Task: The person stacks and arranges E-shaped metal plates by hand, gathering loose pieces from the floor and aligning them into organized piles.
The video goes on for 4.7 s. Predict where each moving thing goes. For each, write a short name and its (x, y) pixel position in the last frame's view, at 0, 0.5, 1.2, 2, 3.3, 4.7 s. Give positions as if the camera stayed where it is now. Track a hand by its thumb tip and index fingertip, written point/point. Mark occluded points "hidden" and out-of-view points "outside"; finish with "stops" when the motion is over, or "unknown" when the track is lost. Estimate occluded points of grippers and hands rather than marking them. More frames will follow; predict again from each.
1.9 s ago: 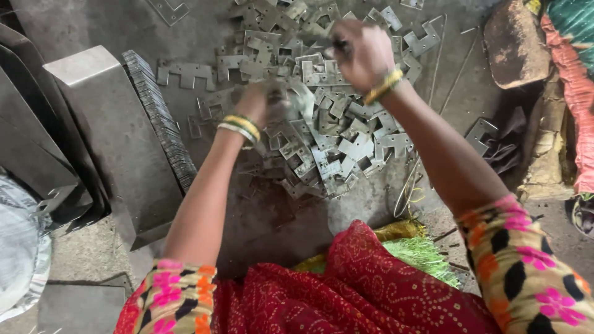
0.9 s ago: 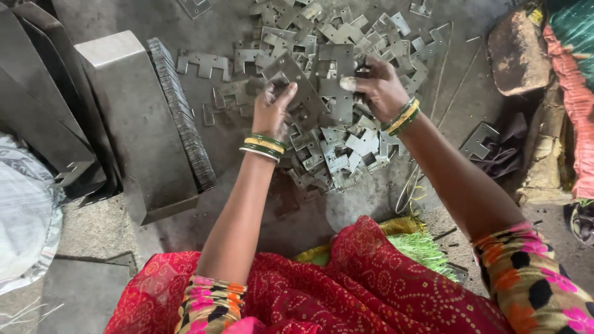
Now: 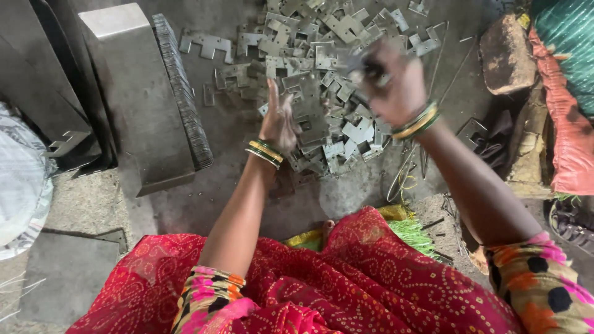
stack of E-shaped metal plates: (304, 111) (275, 128) (267, 127) (312, 145) (320, 160) (329, 160)
left hand: (278, 95)/(278, 83) (246, 105)/(275, 103) (243, 108)/(272, 105) (296, 120)/(317, 122) (293, 133)/(326, 135) (304, 134)/(336, 145)
right hand: (359, 75)/(360, 61) (344, 80)/(334, 56) (297, 74)/(289, 62) (392, 130)/(378, 122) (413, 152)/(417, 131) (365, 116)/(365, 98)

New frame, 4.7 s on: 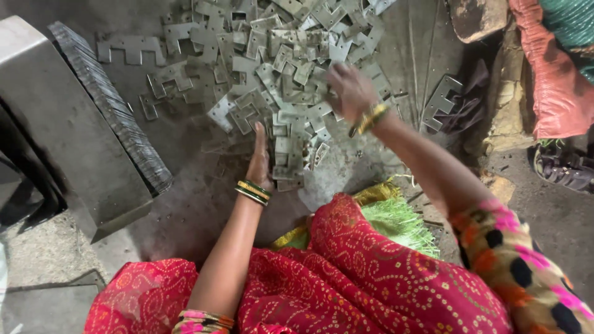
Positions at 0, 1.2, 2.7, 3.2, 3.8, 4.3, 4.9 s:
stack of E-shaped metal plates: (289, 148) (281, 157) (286, 149) (290, 154) (294, 157) (298, 154) (288, 152)
E-shaped metal plate: hidden (384, 96) (374, 99) (373, 101) (366, 90) (328, 96) hidden
left hand: (256, 124)/(294, 130) (245, 125)/(283, 125) (256, 125)/(290, 125) (263, 143)/(271, 126) (246, 128)/(270, 125) (254, 125)/(261, 115) (247, 125)/(260, 114)
right hand: (321, 95)/(317, 75) (359, 35)/(367, 13) (374, 93)/(386, 77) (369, 101)/(384, 79) (359, 81)/(374, 66) (350, 98)/(352, 89) (362, 113)/(361, 108)

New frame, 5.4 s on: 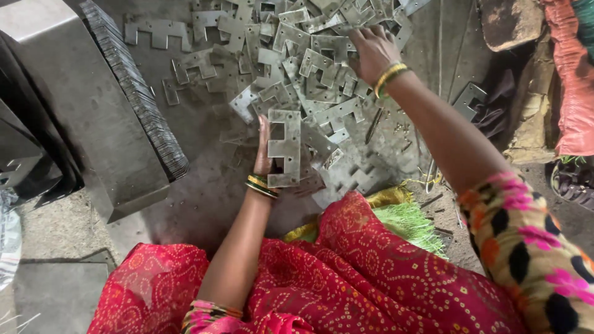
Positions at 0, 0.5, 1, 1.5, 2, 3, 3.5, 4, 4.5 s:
stack of E-shaped metal plates: (288, 150) (289, 141) (290, 143) (288, 138) (283, 141) (282, 148) stops
E-shaped metal plate: hidden hidden (348, 81) (313, 105) hidden hidden hidden hidden hidden
left hand: (258, 122)/(284, 113) (265, 122)/(271, 115) (252, 121)/(263, 115) (242, 115)/(256, 105) (246, 119)/(283, 112) (262, 131)/(276, 123) (262, 134)/(282, 128) (266, 138)/(275, 129) (250, 134)/(266, 125)
right hand: (349, 60)/(349, 31) (345, 63)/(355, 38) (355, 95)/(351, 63) (336, 93)/(334, 85) (329, 76)/(333, 53) (327, 99)/(317, 75) (356, 83)/(369, 69) (365, 75)/(372, 59) (341, 100)/(337, 70)

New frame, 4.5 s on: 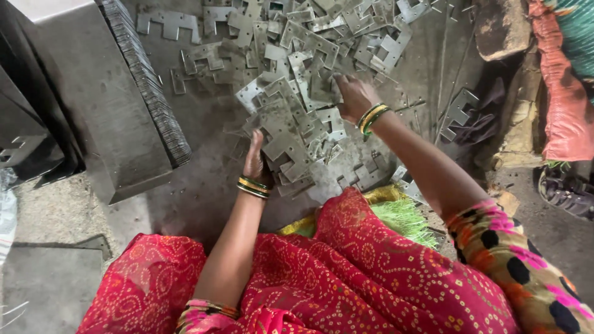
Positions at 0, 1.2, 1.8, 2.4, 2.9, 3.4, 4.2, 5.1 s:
stack of E-shaped metal plates: (285, 148) (283, 143) (288, 141) (279, 142) (274, 146) (274, 137) (226, 100) (115, 116)
E-shaped metal plate: hidden hidden (334, 91) (311, 91) hidden hidden hidden hidden
left hand: (252, 133)/(268, 125) (258, 133)/(271, 126) (251, 130)/(265, 122) (247, 126)/(271, 121) (238, 133)/(268, 122) (236, 133)/(258, 121) (199, 107)/(201, 94) outside/(26, 98)
right hand: (342, 104)/(340, 76) (378, 104)/(371, 103) (333, 100)/(338, 75) (320, 53)/(312, 41) (329, 95)/(340, 75) (313, 87)/(331, 76) (226, 100)/(218, 65) (115, 149)/(88, 76)

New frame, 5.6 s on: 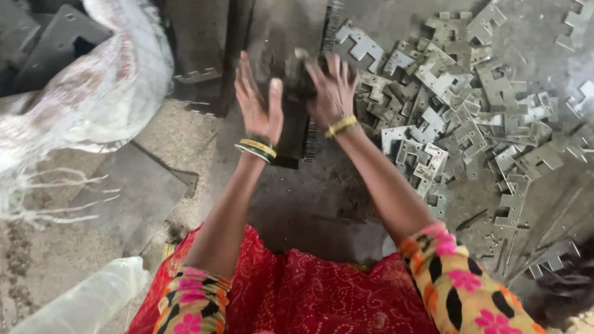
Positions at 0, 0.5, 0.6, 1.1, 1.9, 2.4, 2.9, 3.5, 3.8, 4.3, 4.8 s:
stack of E-shaped metal plates: (295, 76) (313, 40) stops
stack of E-shaped metal plates: hidden hidden hidden (425, 145) (410, 146) (406, 121) (395, 152) (391, 153) (382, 156) (379, 152) (387, 160)
E-shaped metal plate: hidden hidden hidden (438, 169) (430, 177) (471, 169) hidden hidden hidden hidden hidden
E-shaped metal plate: hidden hidden hidden hidden hidden hidden hidden (437, 166) (447, 158) hidden hidden
left hand: (275, 83)/(243, 54) (316, 105)/(290, 65) (323, 102)/(298, 65) (425, 152)/(416, 137) (406, 140)/(402, 131) (404, 114)/(410, 106) (410, 142)/(400, 139) (406, 147)/(392, 141) (394, 143)/(376, 140) (389, 135)/(367, 138) (367, 124)/(385, 128)
right hand: (298, 96)/(305, 54) (356, 64)/(375, 39) (398, 83)/(416, 59) (437, 172)/(468, 169) (441, 193)/(454, 176) (479, 172)/(486, 166) (453, 147)/(471, 147) (438, 167)/(460, 161) (449, 164)/(459, 154) (445, 155)/(461, 154) (439, 161)/(456, 157)

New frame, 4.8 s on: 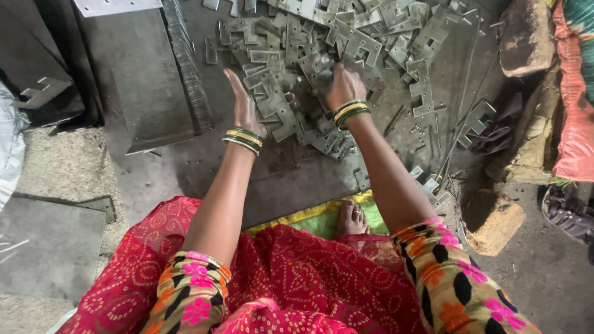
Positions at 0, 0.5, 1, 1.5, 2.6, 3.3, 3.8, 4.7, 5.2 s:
stack of E-shaped metal plates: (270, 102) (274, 106) (273, 100) (274, 100) (276, 103) (283, 108) (277, 110) (265, 102) (264, 104)
E-shaped metal plate: (320, 74) (279, 97) hidden hidden hidden hidden hidden hidden hidden
E-shaped metal plate: hidden hidden hidden hidden (306, 96) (284, 93) hidden hidden hidden
left hand: (224, 74)/(255, 70) (239, 71)/(277, 73) (251, 76)/(264, 77) (241, 75)/(252, 77) (239, 78)/(238, 69) (254, 79)/(255, 68) (241, 68)/(252, 75) (222, 78)/(245, 73) (226, 82)/(250, 74)
right hand: (320, 82)/(335, 71) (318, 80)/(324, 51) (325, 88)/(330, 82) (327, 61)/(332, 56) (326, 103)/(308, 81) (296, 96)/(300, 79) (303, 92)/(284, 89) (329, 91)/(322, 72) (323, 95)/(313, 73)

